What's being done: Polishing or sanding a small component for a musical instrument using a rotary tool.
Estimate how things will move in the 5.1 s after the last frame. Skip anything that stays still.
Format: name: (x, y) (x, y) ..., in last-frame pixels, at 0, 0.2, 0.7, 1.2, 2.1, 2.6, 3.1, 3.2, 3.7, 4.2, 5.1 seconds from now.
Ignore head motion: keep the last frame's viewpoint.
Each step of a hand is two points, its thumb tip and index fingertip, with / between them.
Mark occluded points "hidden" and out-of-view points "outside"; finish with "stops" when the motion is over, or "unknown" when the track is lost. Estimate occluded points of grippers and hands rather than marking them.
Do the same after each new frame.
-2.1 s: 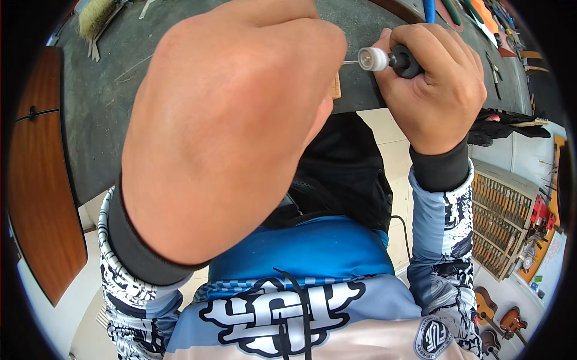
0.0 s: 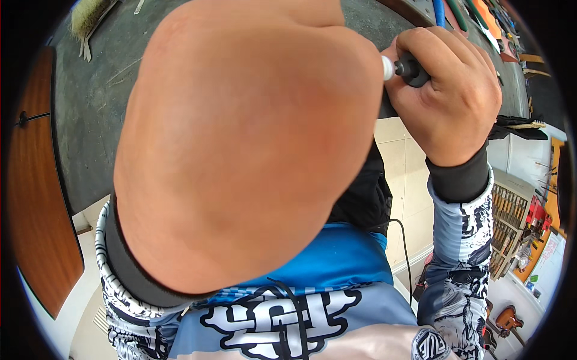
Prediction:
black rotary tool with white polishing wheel: (408, 68) (406, 67) (405, 66) (405, 67) (405, 67) (406, 68) (405, 68) (406, 70) (435, 63) (504, 80) (495, 158)
thin metal rod with white strip: hidden hidden hidden hidden hidden hidden hidden hidden (367, 70) (387, 54) (396, 58)
right hand: (399, 61)/(402, 49) (402, 62)/(401, 47) (403, 63)/(401, 48) (400, 61)/(400, 48) (402, 61)/(402, 49) (400, 61)/(401, 50) (399, 62)/(401, 51) (401, 66)/(402, 52) (414, 53)/(425, 45) (484, 54)/(490, 62) (444, 90)/(488, 54)

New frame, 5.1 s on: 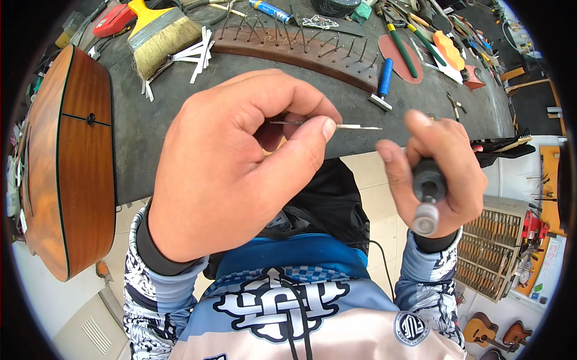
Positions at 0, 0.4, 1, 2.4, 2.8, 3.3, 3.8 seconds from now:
black rotary tool with white polishing wheel: (429, 187) (414, 194) (452, 179) (394, 161) (368, 136) (354, 136) (348, 137)
thin metal rod with white strip: (335, 126) (338, 134) (338, 130) (296, 147) (298, 143) (291, 149) (294, 151)
left hand: (307, 128)/(310, 125) (309, 134)/(312, 131) (311, 133)/(314, 129) (274, 154)/(278, 147) (280, 147)/(283, 144) (269, 152)/(274, 151) (271, 155)/(276, 151)
right hand: (386, 140)/(412, 104) (380, 150)/(382, 136) (413, 140)/(430, 128) (362, 140)/(376, 138) (347, 123)/(367, 125) (337, 125)/(352, 124) (333, 125)/(344, 124)

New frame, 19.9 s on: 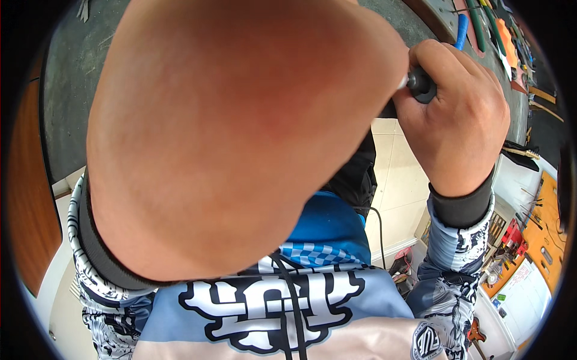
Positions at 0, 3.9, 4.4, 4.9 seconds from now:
black rotary tool with white polishing wheel: (418, 83) (427, 94) (423, 88) (423, 87)

